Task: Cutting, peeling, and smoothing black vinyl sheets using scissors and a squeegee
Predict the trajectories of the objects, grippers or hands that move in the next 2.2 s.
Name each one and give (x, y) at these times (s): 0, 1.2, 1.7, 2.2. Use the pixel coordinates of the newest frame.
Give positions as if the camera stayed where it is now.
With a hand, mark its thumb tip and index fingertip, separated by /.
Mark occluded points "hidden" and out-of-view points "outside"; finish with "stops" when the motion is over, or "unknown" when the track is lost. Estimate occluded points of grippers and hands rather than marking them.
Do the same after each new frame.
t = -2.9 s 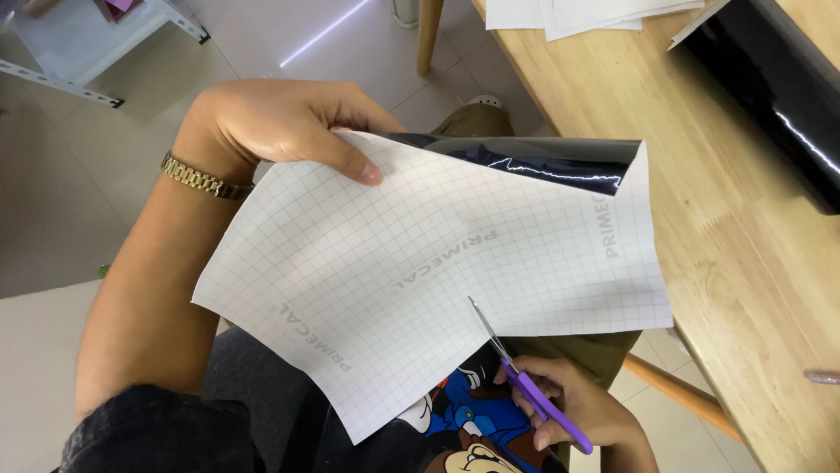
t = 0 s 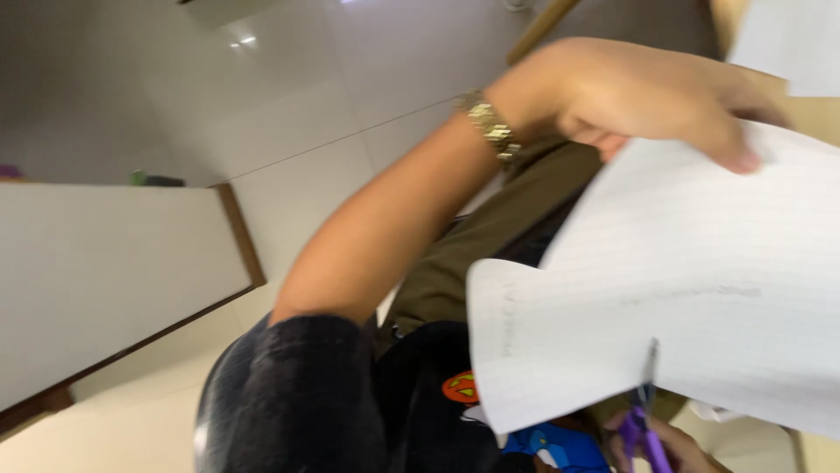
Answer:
purple-handled scissors: (642, 414) (618, 439) (636, 443) (626, 442)
black vinyl sheet with grid backing: (663, 289) (691, 286) (714, 317) (729, 328)
left hand: (748, 165)/(798, 159) (742, 150)/(738, 170) (762, 183)/(750, 200) (782, 195)/(768, 210)
right hand: (638, 426)/(604, 430) outside/(586, 443) outside/(586, 433) outside/(588, 439)

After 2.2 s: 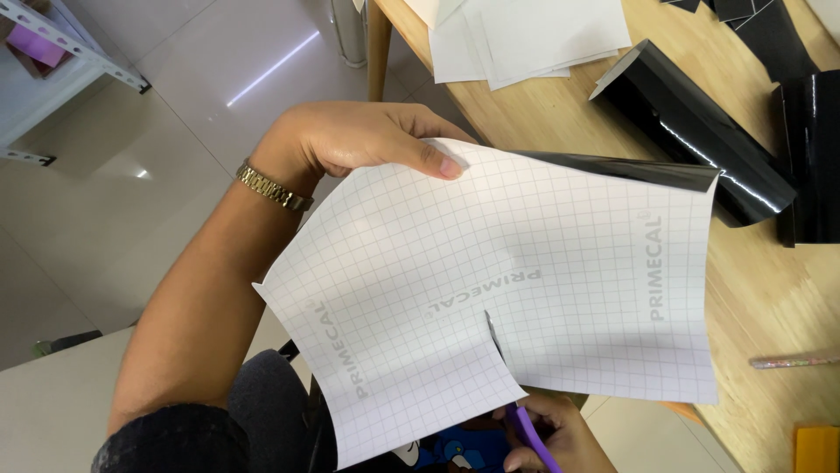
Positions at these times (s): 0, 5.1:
black vinyl sheet with grid backing: (492, 286) (641, 389)
left hand: (455, 174)/(492, 180) (548, 372)/(633, 370)

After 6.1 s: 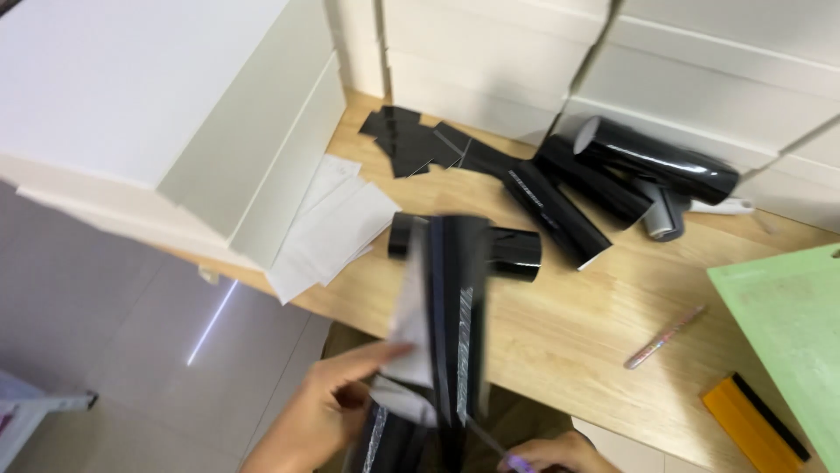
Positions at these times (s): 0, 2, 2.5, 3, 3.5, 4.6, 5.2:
purple-handled scissors: (505, 455) (698, 316) stops
black vinyl sheet with grid backing: (398, 427) outside (434, 419) (339, 424) (431, 352) (499, 319) (503, 303)
short curled black vinyl piece: (453, 315) (621, 266) (521, 195) (436, 156) stops
long glossy black vinyl roll: (470, 247) (470, 247) (470, 247) (455, 225) (422, 194) stops
left hand: (356, 421)/(413, 352) outside/(490, 463) (450, 431)/(417, 380) (336, 418)/(312, 384) (373, 375)/(385, 322) (483, 404)/(501, 389) (479, 365)/(484, 373)
right hand: outside/(507, 467) (593, 294)/(648, 239) (519, 233)/(558, 167) (461, 229)/(435, 207) (459, 348)/(459, 285) (561, 407)/(529, 384) (528, 380)/(512, 353)

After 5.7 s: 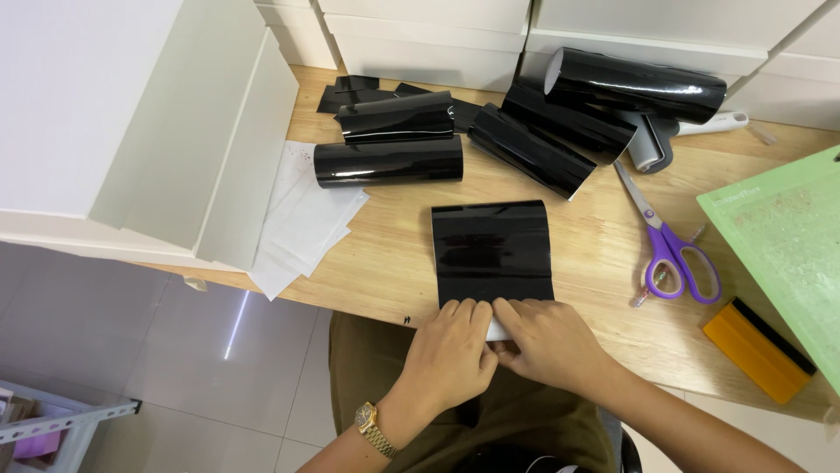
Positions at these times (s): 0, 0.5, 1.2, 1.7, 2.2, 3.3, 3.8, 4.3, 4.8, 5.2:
black vinyl sheet with grid backing: (493, 263) (489, 323) (431, 284) outside outside outside outside outside outside hidden
left hand: (482, 348)/(479, 331) (421, 330)/(453, 358) (356, 295)/(386, 235) outside outside outside outside outside outside unknown
right hand: (503, 341)/(513, 329) (520, 371)/(498, 349) (519, 330)/(541, 338) (417, 16)/(393, 2) outside outside outside outside outside unknown

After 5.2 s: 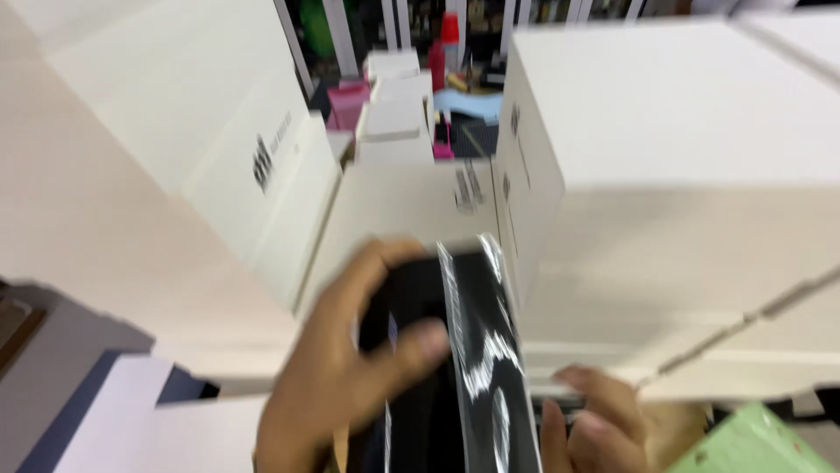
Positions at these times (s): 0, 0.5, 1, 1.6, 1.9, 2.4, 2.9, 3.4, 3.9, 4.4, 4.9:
black vinyl sheet with grid backing: (446, 368) outside outside outside outside outside outside outside outside outside outside
left hand: (447, 325)/(435, 255) outside outside outside outside outside outside outside outside outside outside
right hand: (537, 398)/(573, 419) outside outside outside outside outside outside outside outside outside outside

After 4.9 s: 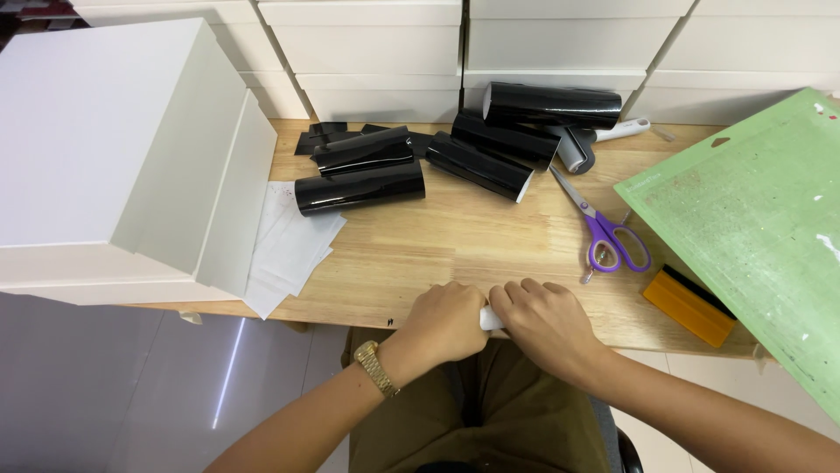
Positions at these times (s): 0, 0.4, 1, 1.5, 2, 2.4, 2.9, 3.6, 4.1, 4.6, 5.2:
black vinyl sheet with grid backing: (490, 318) (490, 315) (504, 321) (505, 319) (501, 329) (497, 285) (475, 282) (458, 285) (440, 284) (442, 290) (452, 284)
left hand: (482, 326)/(471, 323) (475, 310)/(470, 314) (482, 305)/(472, 320) (499, 321)/(487, 331) (513, 346)/(498, 351) (507, 308)/(491, 293) (444, 289)/(452, 279) (386, 299)/(376, 263) (483, 312)/(455, 254) (484, 332)/(514, 316) (519, 364)/(520, 342)
right hand: (510, 327)/(509, 308) (504, 322)/(512, 310) (500, 336)/(514, 323) (512, 321)/(520, 317) (509, 318)/(520, 316) (525, 274)/(506, 242) (483, 359)/(467, 315) (530, 303)/(530, 292) (518, 329)/(520, 294) (527, 373)/(519, 373) (522, 362)/(512, 370)

